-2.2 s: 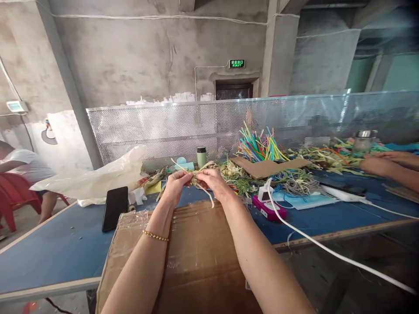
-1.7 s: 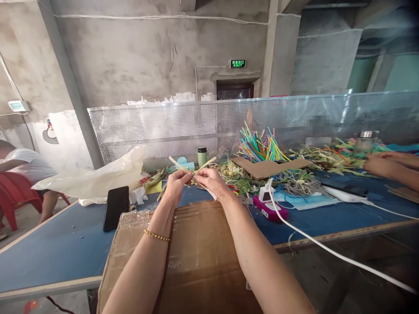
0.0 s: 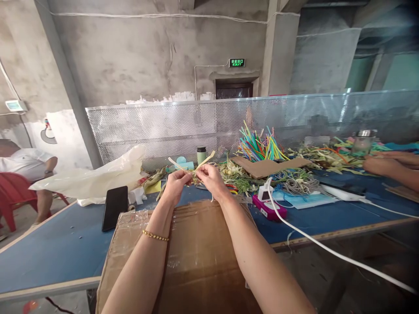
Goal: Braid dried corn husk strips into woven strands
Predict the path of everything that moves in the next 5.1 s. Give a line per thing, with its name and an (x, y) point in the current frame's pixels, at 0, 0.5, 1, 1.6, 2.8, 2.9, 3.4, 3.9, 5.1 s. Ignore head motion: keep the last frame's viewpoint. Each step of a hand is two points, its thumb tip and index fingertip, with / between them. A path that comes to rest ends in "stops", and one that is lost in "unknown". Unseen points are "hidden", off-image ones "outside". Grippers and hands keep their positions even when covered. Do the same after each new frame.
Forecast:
right hand: (194, 172)/(197, 173) (193, 175)/(194, 176) (193, 178)/(195, 180) (194, 175)/(196, 180) (193, 175)/(194, 182) (194, 175)/(196, 181) (194, 176)/(196, 181) (196, 172)/(197, 178) (189, 176)/(191, 181)

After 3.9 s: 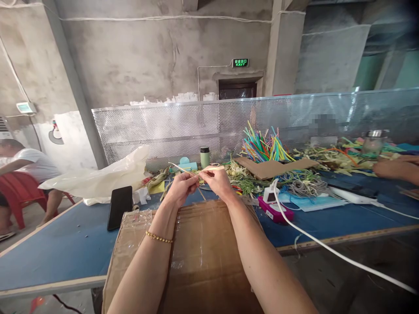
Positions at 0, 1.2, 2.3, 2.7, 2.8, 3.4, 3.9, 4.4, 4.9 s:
left hand: (202, 176)/(197, 181) (194, 171)/(191, 173) (194, 173)/(192, 173) (192, 172)/(190, 173) (195, 173)/(192, 174) (203, 176)/(202, 181) (205, 176)/(205, 184) (205, 177)/(205, 186) (207, 180)/(205, 187)
right hand: (200, 173)/(201, 179) (194, 176)/(195, 182) (195, 181)/(196, 188) (195, 178)/(198, 187) (198, 171)/(198, 179) (197, 170)/(201, 175) (197, 171)/(201, 176) unknown

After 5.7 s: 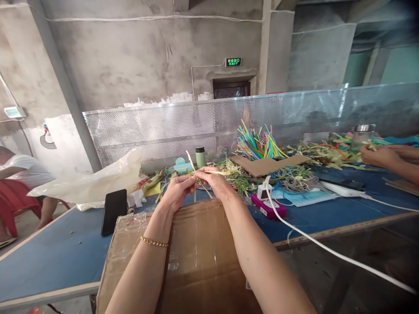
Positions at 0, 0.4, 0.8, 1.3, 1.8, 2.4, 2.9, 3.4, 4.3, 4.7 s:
braided corn husk strips: (195, 174) (195, 175) (195, 176) (193, 174) (196, 177) (192, 175) (191, 176) (190, 176) (187, 175) (186, 176)
left hand: (199, 179)/(199, 184) (201, 182)/(199, 186) (202, 183)/(200, 187) (195, 176)/(194, 180) (199, 180)/(197, 184) (194, 176)/(194, 178) (193, 180)/(192, 176) (193, 178)/(191, 180) (188, 177)/(187, 174) (188, 178)/(186, 175)
right hand: (193, 172)/(197, 178) (191, 174)/(194, 178) (192, 174)/(194, 178) (192, 170)/(195, 178) (197, 173)/(200, 178) (192, 170)/(194, 178) (193, 175)/(193, 180) (192, 178)/(193, 181) (195, 172)/(195, 175) (192, 183)/(189, 180)

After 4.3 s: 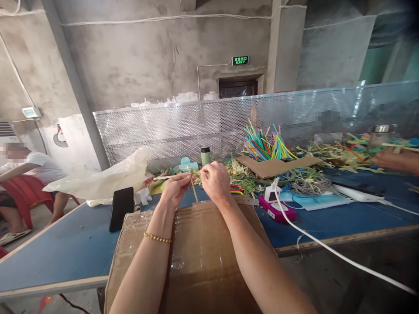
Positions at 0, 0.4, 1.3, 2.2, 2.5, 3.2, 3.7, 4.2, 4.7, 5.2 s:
left hand: (194, 177)/(193, 174) (194, 178)/(192, 175) (197, 181)/(194, 180) (195, 177)/(192, 181) (196, 177)/(196, 182) (201, 182)/(198, 184) (205, 187)/(205, 185) (204, 186)/(203, 183) (202, 181)/(201, 187) (204, 183)/(204, 184)
right hand: (201, 172)/(201, 175) (198, 183)/(195, 180) (197, 177)/(194, 178) (198, 173)/(195, 176) (193, 173)/(193, 176) (201, 172)/(201, 177) (198, 180)/(200, 180) (196, 177)/(199, 178) stops

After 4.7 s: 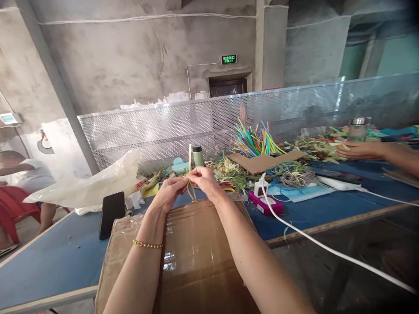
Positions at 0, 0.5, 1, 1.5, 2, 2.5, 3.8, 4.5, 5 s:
braided corn husk strips: (189, 177) (189, 176) (190, 177) (189, 177) (187, 177) (187, 178) (179, 174) (183, 174) (185, 174)
left hand: (191, 180)/(191, 187) (193, 183)/(193, 184) (192, 179)/(193, 182) (193, 181)/(190, 184) (190, 182)/(191, 181) (188, 179)/(186, 180) (179, 174)/(175, 172) (186, 177)/(186, 178) (187, 177)/(187, 178)
right hand: (187, 176)/(189, 177) (186, 176)/(190, 177) (187, 173)/(192, 175) (186, 174)/(190, 176) (185, 173)/(190, 177) (188, 176)/(190, 179) (183, 178)/(183, 183) (183, 179)/(185, 183) (186, 177)/(186, 179)

